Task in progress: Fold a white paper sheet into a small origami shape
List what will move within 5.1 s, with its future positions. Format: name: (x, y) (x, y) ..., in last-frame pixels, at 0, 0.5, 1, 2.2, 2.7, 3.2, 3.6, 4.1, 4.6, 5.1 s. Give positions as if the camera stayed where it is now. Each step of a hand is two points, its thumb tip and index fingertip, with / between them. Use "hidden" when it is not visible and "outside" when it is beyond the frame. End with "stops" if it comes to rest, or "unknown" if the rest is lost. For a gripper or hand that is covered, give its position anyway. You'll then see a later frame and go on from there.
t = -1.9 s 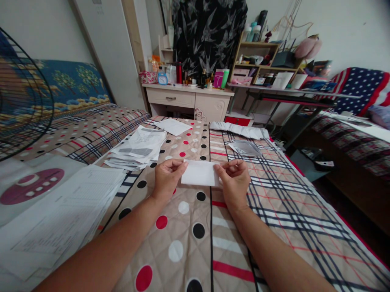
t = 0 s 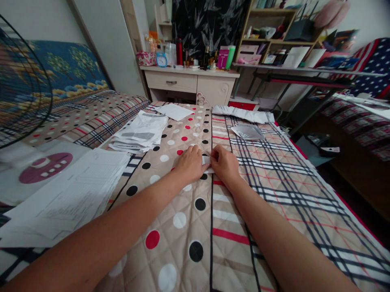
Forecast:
white paper sheet: (205, 163) (201, 165) (204, 164) (200, 165) (206, 164) (204, 164) (198, 164) (194, 161) (202, 164) (204, 164)
left hand: (209, 164)/(201, 156) (193, 168)/(199, 160) unknown
right hand: (215, 158)/(212, 156) (214, 156)/(211, 154) (159, 192)/(185, 154) (195, 193)/(208, 163) (177, 177)/(188, 154) (159, 175)/(176, 151) (200, 164)/(204, 149) (207, 167)/(207, 148) (161, 162)/(176, 142) (215, 156)/(220, 143)

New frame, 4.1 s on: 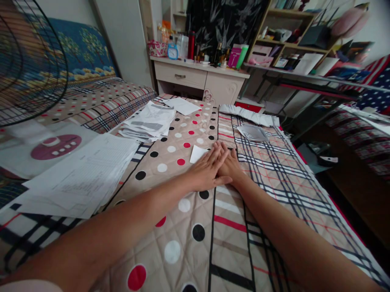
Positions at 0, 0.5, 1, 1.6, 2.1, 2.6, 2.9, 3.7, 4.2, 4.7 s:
white paper sheet: (199, 155) (208, 158) (209, 159) (202, 156) (205, 158) (205, 157) (205, 157) (206, 154) (206, 159) (206, 153)
right hand: (211, 162)/(212, 144) (171, 152)/(184, 135) (220, 153)/(225, 141) (201, 148)/(207, 134) (215, 155)/(219, 143) (229, 149)/(223, 147) (221, 152)/(220, 154) (219, 170)/(209, 166) (221, 155)/(222, 141) (223, 153)/(227, 141)

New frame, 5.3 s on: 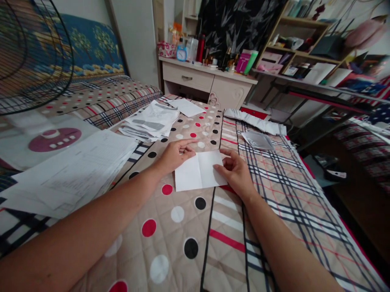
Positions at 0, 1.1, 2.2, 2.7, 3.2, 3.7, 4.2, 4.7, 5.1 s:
white paper sheet: (200, 170) (202, 160) (202, 161) (202, 161) (208, 159) (208, 160) stops
left hand: (196, 153)/(197, 140) (194, 152)/(194, 143) (194, 152)/(194, 144) (194, 152)/(194, 144) (192, 152)/(196, 146) (190, 161)/(199, 159) (196, 180)/(201, 183) (199, 180)/(202, 181) (202, 167)/(198, 169)
right hand: (215, 165)/(219, 152) (220, 165)/(215, 163) (220, 164)/(215, 162) (219, 162)/(216, 163) (228, 160)/(224, 157) (214, 171)/(216, 172) (214, 176)/(215, 176) (217, 179)/(216, 179) (217, 178)/(216, 179)

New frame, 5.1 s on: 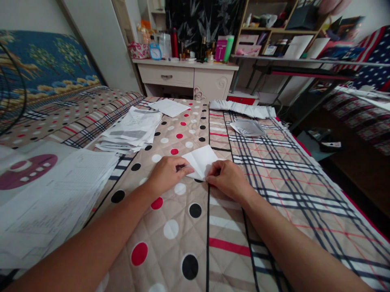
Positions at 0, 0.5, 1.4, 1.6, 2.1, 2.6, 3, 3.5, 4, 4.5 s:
left hand: (192, 169)/(189, 172) (193, 165)/(192, 165) (193, 162)/(190, 164) (193, 162)/(190, 164) (194, 162)/(190, 164) (194, 162)/(191, 164) (194, 162)/(191, 164) (193, 164)/(193, 163) (200, 173)/(195, 169) (201, 175)/(195, 168)

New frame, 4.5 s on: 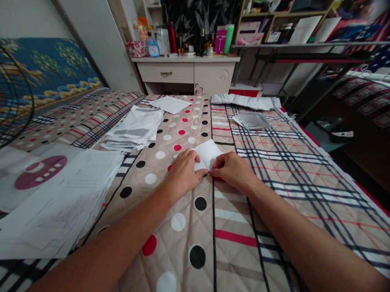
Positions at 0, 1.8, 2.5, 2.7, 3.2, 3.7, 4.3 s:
left hand: (205, 170)/(199, 163) (204, 179)/(207, 183) (204, 181)/(209, 176) (205, 178)/(206, 178) (206, 173)/(210, 169) (207, 172)/(212, 171) unknown
right hand: (214, 172)/(213, 173) (219, 178)/(216, 178) (215, 158)/(218, 160) (214, 159)/(218, 161) (214, 160)/(218, 161) (213, 160)/(217, 159) (220, 172)/(214, 155)

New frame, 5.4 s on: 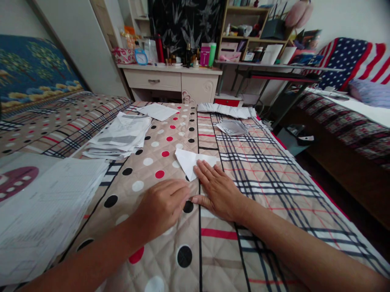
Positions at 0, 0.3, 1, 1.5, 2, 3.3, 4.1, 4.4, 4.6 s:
left hand: (186, 194)/(193, 188) (183, 187)/(193, 179) (185, 192)/(193, 185) (191, 180)/(188, 160) (193, 180)/(187, 161) (196, 172)/(195, 148) (195, 166)/(196, 150) (195, 166)/(196, 153) (194, 164)/(193, 158)
right hand: (191, 201)/(195, 169) (190, 201)/(195, 169) (187, 204)/(182, 168) (183, 197)/(182, 165) (183, 196)/(182, 165) (199, 169)/(205, 151) (204, 162)/(204, 155) (204, 161)/(203, 158) (205, 162)/(202, 160)

